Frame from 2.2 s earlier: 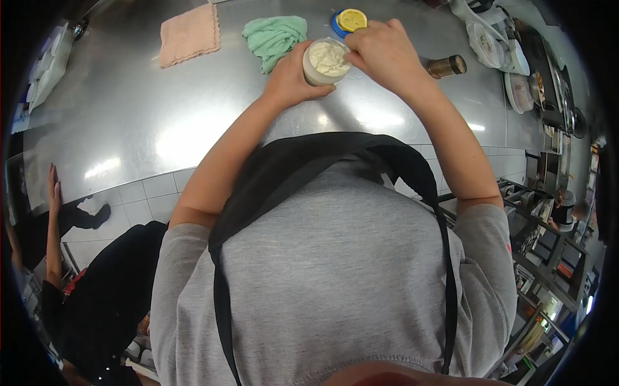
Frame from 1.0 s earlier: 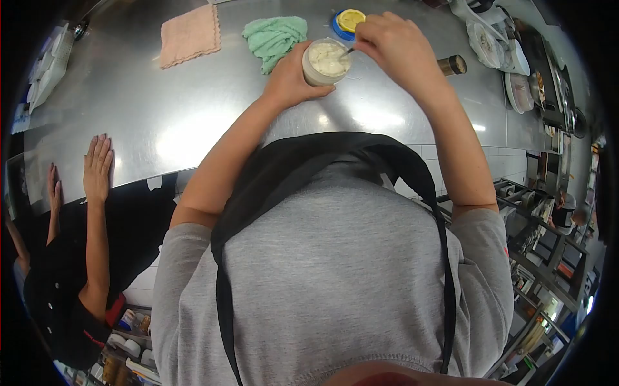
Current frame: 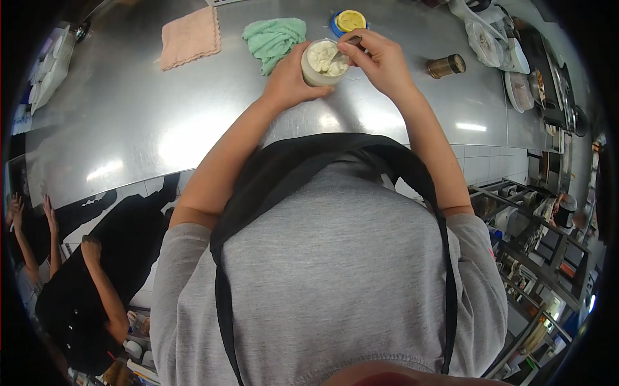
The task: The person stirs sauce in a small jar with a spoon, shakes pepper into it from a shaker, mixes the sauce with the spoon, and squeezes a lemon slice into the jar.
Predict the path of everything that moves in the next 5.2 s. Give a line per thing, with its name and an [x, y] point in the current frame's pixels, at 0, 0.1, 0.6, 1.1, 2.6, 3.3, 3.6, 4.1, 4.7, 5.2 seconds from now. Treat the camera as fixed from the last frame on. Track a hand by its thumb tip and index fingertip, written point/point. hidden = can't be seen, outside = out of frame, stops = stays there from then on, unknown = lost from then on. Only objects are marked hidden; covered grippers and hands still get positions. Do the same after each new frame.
metal spoon: [339, 51] [343, 54] [348, 61] [349, 49] [373, 37] [346, 55] [345, 54] [348, 50] [350, 43] [347, 37]
right hand: [340, 48]/[338, 45] [343, 51]/[343, 45] [345, 64]/[343, 61] [351, 43]/[352, 43] [365, 20]/[370, 14] [341, 45]/[342, 40] [341, 43]/[343, 44] [343, 48]/[345, 47] [349, 36]/[347, 29] [344, 27]/[344, 28]

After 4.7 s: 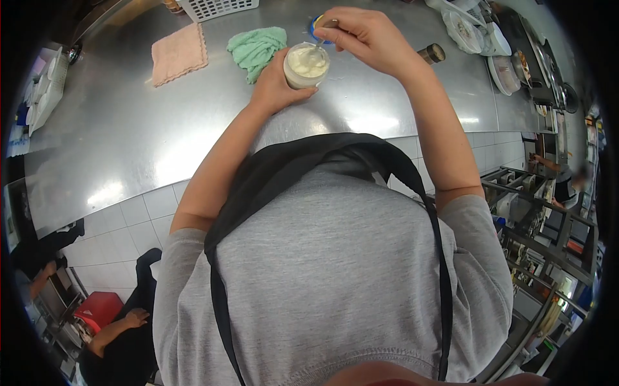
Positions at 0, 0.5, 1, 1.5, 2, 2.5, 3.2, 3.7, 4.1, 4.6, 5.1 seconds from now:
metal spoon: [323, 41] [320, 36] [322, 51] [320, 40] [330, 33] [319, 38] [325, 32] [321, 41] [318, 60] [316, 60] [324, 49]
right hand: [321, 34]/[319, 29] [316, 27]/[317, 28] [313, 43]/[319, 46] [316, 28]/[316, 36] [328, 19]/[331, 28] [319, 26]/[325, 25] [325, 19]/[330, 24] [313, 34]/[314, 28] [309, 54]/[311, 48] [307, 53]/[309, 50] [318, 45]/[320, 39]

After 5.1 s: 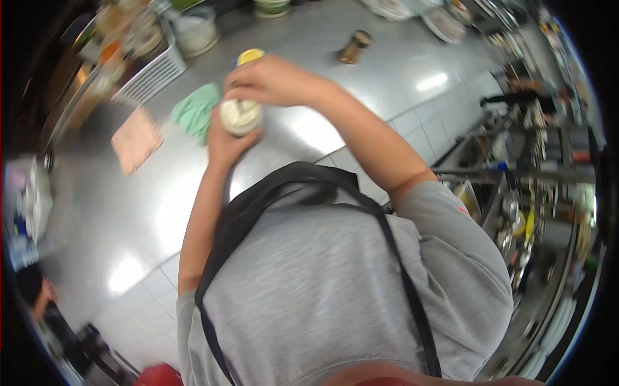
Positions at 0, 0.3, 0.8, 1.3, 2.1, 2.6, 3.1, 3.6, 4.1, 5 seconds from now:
metal spoon: [238, 98] [239, 106] [240, 105] [245, 110] [239, 105] [236, 89] [239, 100] [240, 86] [239, 90] [229, 83]
right hand: [229, 99]/[233, 90] [235, 101]/[235, 97] [238, 103]/[237, 101] [244, 114]/[242, 110] [236, 104]/[237, 102] [231, 87]/[233, 86] [232, 93]/[235, 95] [241, 76]/[241, 79] [238, 79]/[235, 86] [220, 65]/[229, 72]

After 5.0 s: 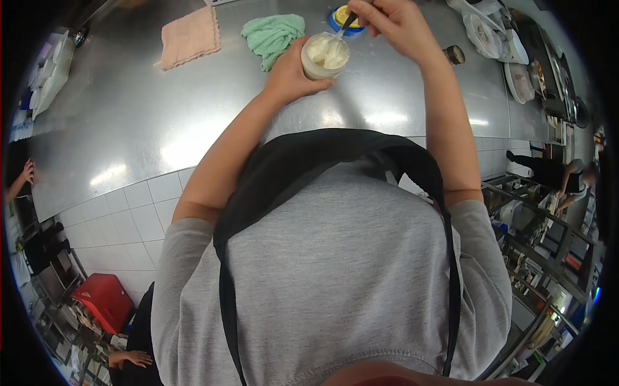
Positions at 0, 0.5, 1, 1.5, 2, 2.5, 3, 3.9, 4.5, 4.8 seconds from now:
metal spoon: [348, 22] [331, 37] [332, 38] [340, 39] [340, 46] [338, 47] [355, 37] [360, 34] [352, 48] [368, 35]
right hand: [352, 2]/[352, 13] [327, 26]/[329, 33] [328, 30]/[336, 35] [340, 28]/[344, 35] [339, 34]/[343, 40] [334, 41]/[338, 43] [357, 26]/[359, 33] [365, 24]/[367, 31] [354, 38]/[355, 45] [378, 18]/[372, 23]

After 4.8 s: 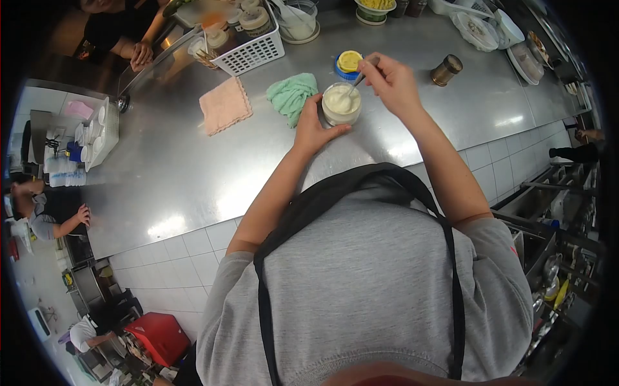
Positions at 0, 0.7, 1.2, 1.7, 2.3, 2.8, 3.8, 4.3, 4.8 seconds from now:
metal spoon: [358, 81] [363, 75] [353, 89] [351, 94] [355, 86] [352, 86] [351, 93] [364, 77] [358, 93]
right hand: [360, 63]/[359, 69] [369, 58]/[369, 63] [356, 86]/[354, 83] [350, 92]/[348, 90] [358, 79]/[356, 77] [356, 84]/[353, 81] [354, 92]/[351, 88] [370, 70]/[368, 71] [363, 90]/[360, 88]

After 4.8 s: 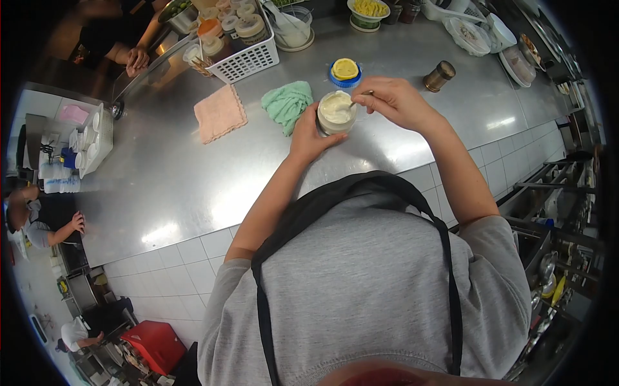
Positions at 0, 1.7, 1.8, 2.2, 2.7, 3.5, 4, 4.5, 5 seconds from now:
metal spoon: [354, 101] [362, 110] [362, 110] [364, 110] [365, 110] [362, 100] [352, 89] [348, 89] [358, 100]
left hand: [346, 137]/[323, 103] [327, 152]/[329, 112] [325, 153]/[326, 115] [334, 114]/[330, 89] [335, 127]/[338, 102] [343, 139]/[306, 90] [344, 138]/[302, 89] [341, 140]/[303, 87] [336, 142]/[311, 85]
right hand: [359, 99]/[355, 97] [376, 109]/[368, 109] unknown

